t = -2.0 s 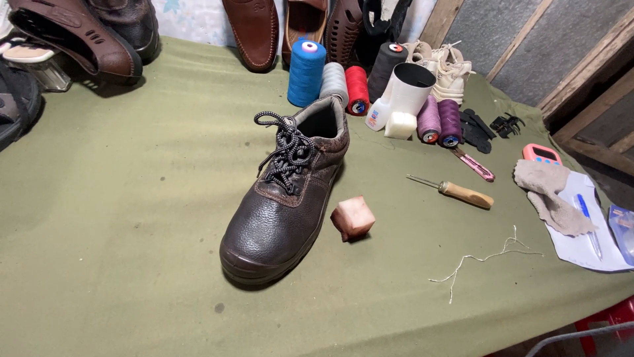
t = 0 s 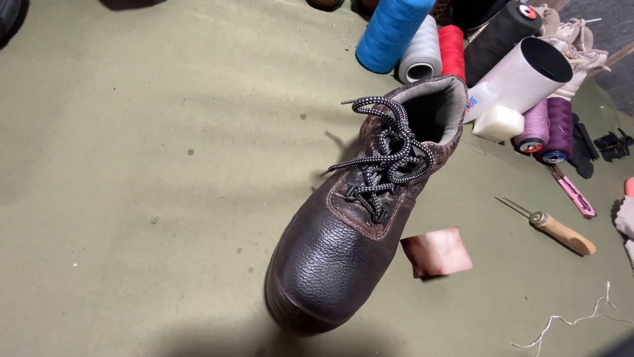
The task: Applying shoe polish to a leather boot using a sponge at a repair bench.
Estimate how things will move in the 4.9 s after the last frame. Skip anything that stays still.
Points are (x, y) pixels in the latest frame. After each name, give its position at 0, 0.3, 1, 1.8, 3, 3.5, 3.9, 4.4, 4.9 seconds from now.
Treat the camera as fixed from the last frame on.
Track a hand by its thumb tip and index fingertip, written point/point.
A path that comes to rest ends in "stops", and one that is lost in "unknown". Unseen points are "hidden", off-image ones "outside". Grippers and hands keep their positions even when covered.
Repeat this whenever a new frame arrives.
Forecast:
dark leather ankle boot with speckled laces: (365, 206) (365, 206) (365, 206) (354, 187) (357, 202) (352, 207) (346, 198) (335, 176) (336, 179)
polish-stained sponge: (437, 254) (437, 254) (437, 254) (401, 284) (420, 249) (416, 241) (419, 232) (398, 196) (460, 250)
left hand: (320, 352)/(325, 343) (332, 273)/(341, 257) (302, 333)/(313, 304) (338, 309)/(275, 220) (233, 205)/(265, 172) (297, 232)/(305, 189) (289, 192)/(288, 162) (304, 187)/(305, 153) (325, 197)/(292, 149)

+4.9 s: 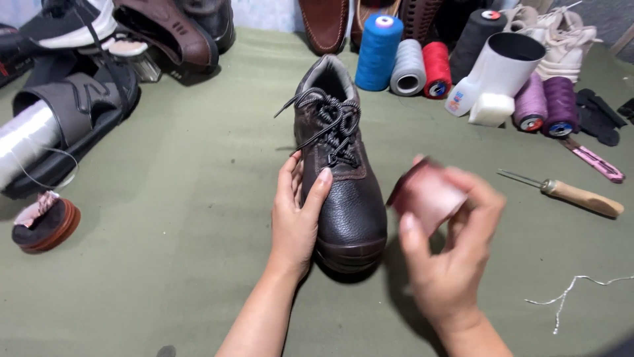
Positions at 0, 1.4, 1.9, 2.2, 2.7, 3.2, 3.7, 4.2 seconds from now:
polish-stained sponge: (426, 194) (389, 214) (385, 217) (402, 205) (379, 214) (370, 200) (368, 216) (358, 234)
left hand: (326, 175)/(306, 152) (326, 177)/(307, 157) (325, 178)/(306, 158) (307, 173)/(302, 155) (316, 174)/(300, 154) stops
right hand: (407, 219)/(447, 180) (389, 230)/(412, 207) (384, 227)/(403, 204) (397, 218)/(418, 196) (375, 223)/(382, 201) (358, 214)/(371, 197) (361, 229)/(377, 213) (353, 241)/(367, 224)

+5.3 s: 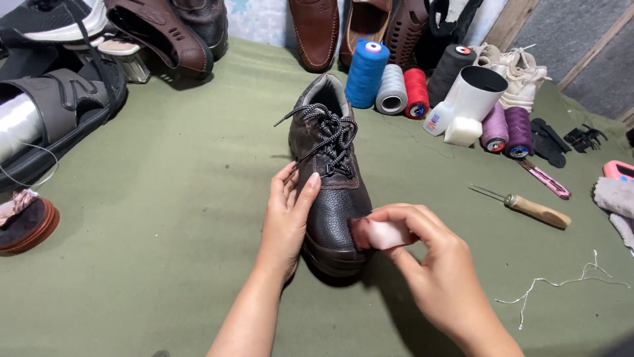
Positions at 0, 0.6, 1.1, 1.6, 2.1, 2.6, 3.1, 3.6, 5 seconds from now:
polish-stained sponge: (378, 234) (373, 232) (355, 245) (368, 239) (342, 255) (365, 232) (360, 231) (355, 234) (335, 213)
right hand: (380, 243)/(367, 227) (372, 245)/(360, 226) (366, 259)/(344, 232) (366, 248)/(353, 233) (360, 264)/(335, 242) (365, 250)/(360, 214) (365, 253)/(365, 232) (368, 247)/(363, 239) (332, 218)/(337, 224)

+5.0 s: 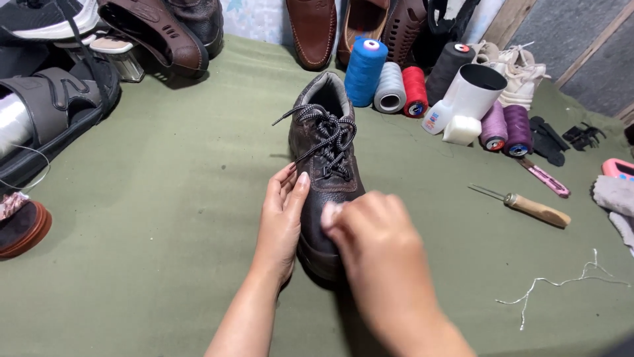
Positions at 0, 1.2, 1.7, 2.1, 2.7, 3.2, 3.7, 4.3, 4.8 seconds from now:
polish-stained sponge: (334, 215) (355, 233) (347, 238) (374, 181) (347, 206) (359, 235) (364, 225) (339, 246) (342, 242)
right hand: (331, 220)/(336, 225) (368, 243)/(367, 235) (354, 252)/(352, 248) (380, 193)/(382, 187) (350, 215)/(349, 219) (373, 248)/(373, 246) (378, 243)/(376, 231) (346, 252)/(348, 253) (341, 253)/(345, 255)

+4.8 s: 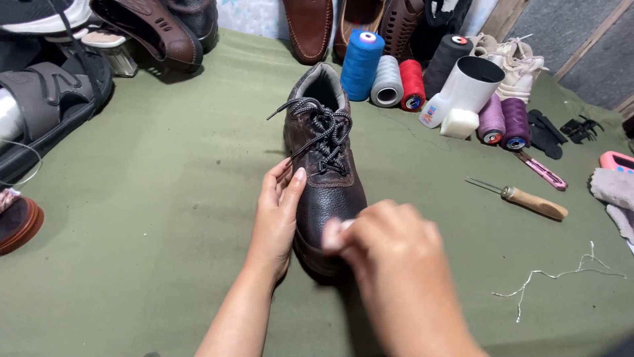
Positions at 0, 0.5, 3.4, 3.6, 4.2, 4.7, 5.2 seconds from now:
polish-stained sponge: (336, 235) (351, 226) (356, 227) (358, 224) (357, 226) (356, 199) (355, 210)
left hand: (300, 175)/(294, 161) (299, 175)/(295, 161) (293, 270)/(297, 231) (205, 221)/(222, 194) (275, 268)/(307, 246) (268, 160)/(265, 149) (300, 192)/(287, 165)
right hand: (335, 246)/(339, 247) (356, 238)/(356, 235) (366, 250)/(366, 217) (366, 246)/(366, 216) (359, 245)/(368, 224) (353, 214)/(362, 188) (360, 222)/(367, 205)

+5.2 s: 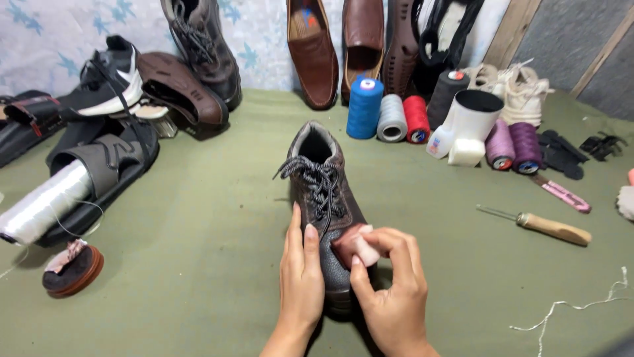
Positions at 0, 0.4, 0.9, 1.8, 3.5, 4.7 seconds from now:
polish-stained sponge: (356, 247) (359, 254) (370, 249) (377, 248) (379, 248) (370, 227)
left hand: (308, 231)/(297, 206) (298, 232)/(296, 208) (319, 234)/(296, 209) (316, 236)/(314, 239) unknown
right hand: (360, 258)/(366, 242) (368, 261)/(373, 245) (375, 256)/(379, 240) (384, 251)/(388, 234) (383, 255)/(390, 235) (350, 237)/(367, 222)

